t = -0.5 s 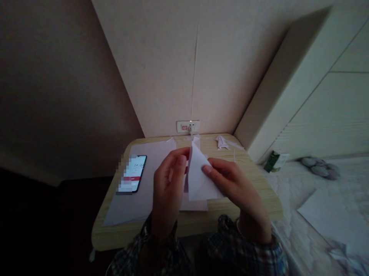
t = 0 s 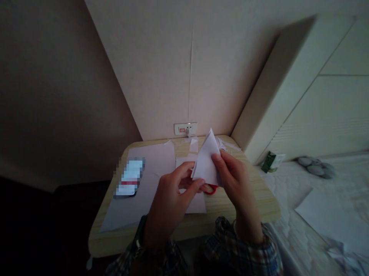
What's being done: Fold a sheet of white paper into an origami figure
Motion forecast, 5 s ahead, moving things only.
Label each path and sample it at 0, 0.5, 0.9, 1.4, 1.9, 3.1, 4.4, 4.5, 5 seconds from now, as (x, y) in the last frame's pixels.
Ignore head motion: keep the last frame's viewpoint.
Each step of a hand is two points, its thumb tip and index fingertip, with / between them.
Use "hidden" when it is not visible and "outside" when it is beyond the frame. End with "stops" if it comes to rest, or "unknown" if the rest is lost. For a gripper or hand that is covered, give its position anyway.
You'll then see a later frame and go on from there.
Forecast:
creased white origami paper: (208, 161) (209, 159) (212, 160) (213, 160) (210, 160) (201, 162) (208, 193) (207, 193) (202, 184)
left hand: (205, 179)/(206, 171) (195, 170)/(201, 183) (200, 178)/(208, 187) (202, 172)/(210, 190) (196, 173)/(205, 186) (195, 182)/(195, 184) (194, 191)/(192, 206) (192, 191)/(190, 205) (191, 189)/(187, 201)
right hand: (209, 154)/(213, 170) (202, 169)/(200, 166) (205, 165)/(206, 168) (207, 165)/(208, 169) (205, 166)/(205, 170) (198, 168)/(203, 176) (209, 157)/(216, 174) (210, 155)/(215, 174) (199, 166)/(203, 175)

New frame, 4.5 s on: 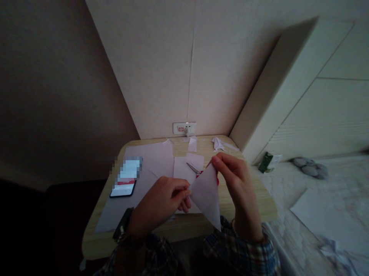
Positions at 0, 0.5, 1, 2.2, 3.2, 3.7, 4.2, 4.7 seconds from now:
creased white origami paper: (207, 194) (202, 184) (198, 193) (199, 172) (195, 183) (191, 178) (208, 174) (212, 179)
left hand: (192, 191)/(189, 206) (190, 190)/(186, 202) (192, 174)/(190, 174) (173, 170)/(176, 174) (187, 174)/(190, 182) (179, 172)/(182, 179) (185, 173)/(188, 180) (177, 168)/(178, 167)
right hand: (211, 156)/(215, 175) (199, 167)/(203, 175) (193, 173)/(201, 186) (211, 160)/(212, 163) (198, 170)/(213, 162) (239, 151)/(260, 156) (213, 158)/(220, 166) (216, 159)/(222, 166)

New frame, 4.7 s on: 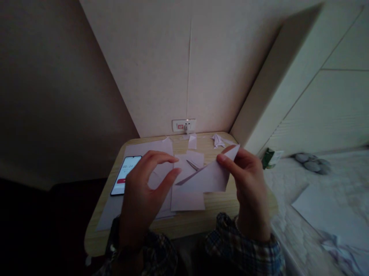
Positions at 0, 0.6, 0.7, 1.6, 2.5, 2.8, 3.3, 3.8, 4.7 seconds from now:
creased white origami paper: (210, 176) (180, 157) (178, 156) (184, 154) (181, 166) (188, 170) (192, 177) (194, 187) (172, 172)
left hand: (175, 166)/(177, 165) (168, 158)/(168, 161) (167, 157)/(167, 160) (174, 157)/(172, 161) (170, 166)/(172, 158) (169, 165)/(172, 161) (177, 173)/(181, 171) (181, 173)/(183, 170) (155, 157)/(146, 147)
right hand: (215, 156)/(221, 163) (203, 162)/(207, 164) (203, 163)/(207, 164) (209, 159)/(202, 161) (193, 170)/(192, 175) (200, 166)/(193, 166) (201, 165)/(201, 172) (199, 163)/(201, 169) (200, 168)/(208, 164)

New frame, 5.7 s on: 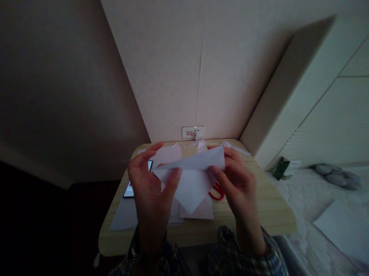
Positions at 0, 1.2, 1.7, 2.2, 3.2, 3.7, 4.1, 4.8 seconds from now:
creased white origami paper: (191, 175) (198, 160) (198, 161) (195, 166) (196, 163) (199, 169) (198, 174) (194, 184)
left hand: (180, 169)/(157, 154) (188, 167)/(184, 166) (187, 170)/(184, 174) (181, 169)/(183, 171) (180, 171)/(187, 168) (189, 174)/(193, 165) (194, 177)/(195, 155) (191, 177)/(181, 148)
right hand: (208, 166)/(205, 170) (213, 163)/(209, 165) (212, 164)/(208, 168) (205, 168)/(200, 168) (208, 168)/(211, 168) (211, 168)/(212, 176) (207, 169)/(210, 171) (201, 174)/(206, 182)

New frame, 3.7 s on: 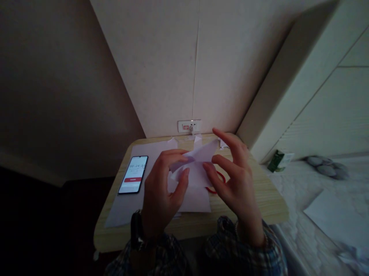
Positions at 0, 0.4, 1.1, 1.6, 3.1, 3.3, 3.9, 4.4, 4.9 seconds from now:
creased white origami paper: (195, 163) (194, 169) (190, 179) (185, 179) (185, 177) (184, 174) (184, 176) (187, 182) (189, 180)
left hand: (185, 169)/(189, 159) (190, 172)/(190, 149) (186, 172)/(176, 142) (173, 240)/(168, 148) (183, 177)/(180, 154) (180, 173)/(176, 154) (180, 175)/(179, 162) (186, 179)/(184, 163) (188, 176)/(182, 158)
right hand: (207, 162)/(209, 170) (204, 164)/(206, 165) (198, 168)/(202, 177) (202, 164)/(207, 172) (196, 169)/(196, 175) (199, 171)/(204, 173) (197, 172)/(203, 177) (199, 172)/(197, 166) (200, 164)/(198, 174)

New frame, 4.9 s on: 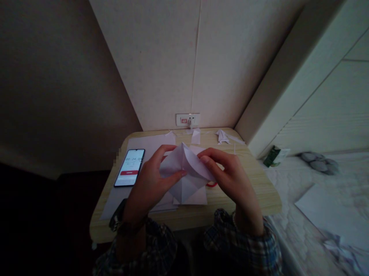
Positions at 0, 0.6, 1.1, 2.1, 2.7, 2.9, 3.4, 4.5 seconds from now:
creased white origami paper: (186, 172) (188, 176) (187, 175) (197, 164) (194, 155) (194, 160) (200, 166) (195, 154)
left hand: (185, 169)/(179, 151) (189, 171)/(182, 165) (180, 162)/(175, 163) (181, 161)/(181, 166) (186, 157)/(185, 157) (187, 158)/(187, 161) (200, 169)/(206, 174) (181, 155)/(167, 137)
right hand: (198, 157)/(196, 167) (194, 164)/(195, 172) (201, 161)/(204, 167) (221, 146)/(221, 144) (210, 153)/(205, 157) (205, 156)/(204, 160) (207, 158)/(212, 164) (224, 145)/(232, 131)

